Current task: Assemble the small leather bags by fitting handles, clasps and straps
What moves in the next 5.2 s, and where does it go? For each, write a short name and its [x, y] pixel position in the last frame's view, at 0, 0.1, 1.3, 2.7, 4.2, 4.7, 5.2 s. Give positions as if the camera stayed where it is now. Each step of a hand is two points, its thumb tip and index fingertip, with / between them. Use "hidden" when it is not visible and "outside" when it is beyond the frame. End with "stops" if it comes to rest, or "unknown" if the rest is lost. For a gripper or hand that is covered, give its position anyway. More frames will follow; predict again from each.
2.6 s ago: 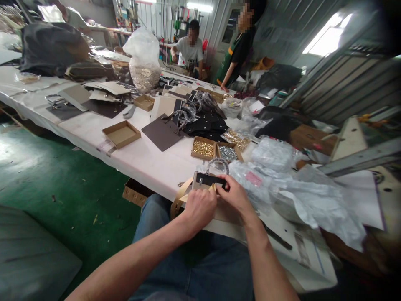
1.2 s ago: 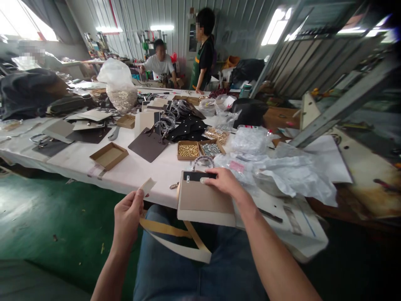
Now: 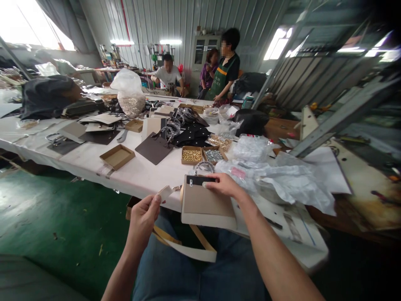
beige adhesive tape strip with yellow backing: [170, 242] [172, 242] [184, 230] [198, 212] [187, 190] stops
left hand: [161, 196]/[160, 210] [162, 196]/[164, 208] [180, 208]/[188, 219] [199, 213]/[204, 225] [190, 186]/[198, 200] unknown
right hand: [208, 183]/[205, 179] [209, 185]/[205, 178] [187, 215]/[191, 197] [200, 208]/[200, 214] [191, 179]/[190, 181] [189, 179]/[188, 180] [188, 179]/[186, 180]

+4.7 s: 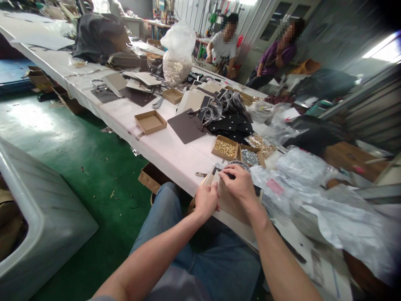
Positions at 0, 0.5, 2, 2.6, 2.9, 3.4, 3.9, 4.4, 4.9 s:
beige adhesive tape strip with yellow backing: [216, 181] [215, 180] [213, 183] [213, 187] [213, 188] [215, 186] [213, 185] [225, 178] [187, 195]
right hand: [222, 172]/[220, 173] [222, 171]/[219, 172] [216, 177]/[212, 169] [215, 179]/[214, 176] [214, 181]/[213, 177] [214, 178]/[213, 174] stops

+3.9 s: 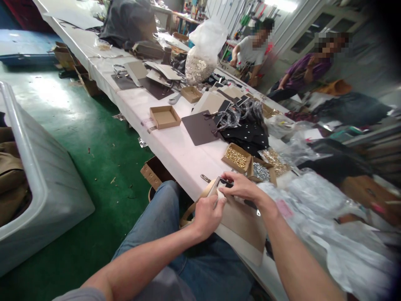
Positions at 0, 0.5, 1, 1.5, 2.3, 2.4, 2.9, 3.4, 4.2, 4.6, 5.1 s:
beige adhesive tape strip with yellow backing: [220, 194] [242, 192] [194, 200] [212, 209] [255, 240] [256, 242] [261, 249] [266, 234] [260, 226] stops
left hand: [223, 198]/[221, 211] [243, 199]/[244, 211] [198, 185]/[201, 193] [218, 200]/[216, 208] [267, 253]/[252, 227] [268, 252]/[260, 249] [279, 255]/[266, 263] [280, 238]/[269, 256] [267, 232]/[265, 248] [267, 232]/[265, 248] [266, 234]/[263, 253]
right hand: [222, 188]/[222, 184] [222, 188]/[220, 182] [220, 186]/[221, 182] [226, 186]/[224, 176] [264, 242]/[255, 225] [263, 243]/[254, 227] [278, 245]/[271, 245] [280, 222]/[277, 225] [266, 209]/[265, 212] [264, 208]/[267, 204] [260, 211]/[256, 205]

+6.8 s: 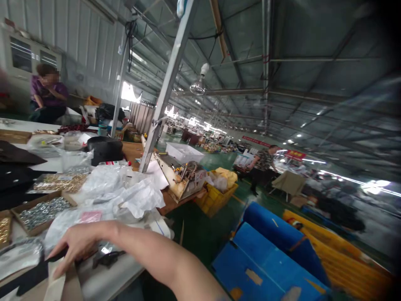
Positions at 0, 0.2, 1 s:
beige adhesive tape strip with yellow backing: [55, 284] outside outside
right hand: [59, 271]/[61, 265] [53, 275]/[50, 270] [43, 281]/[34, 270]

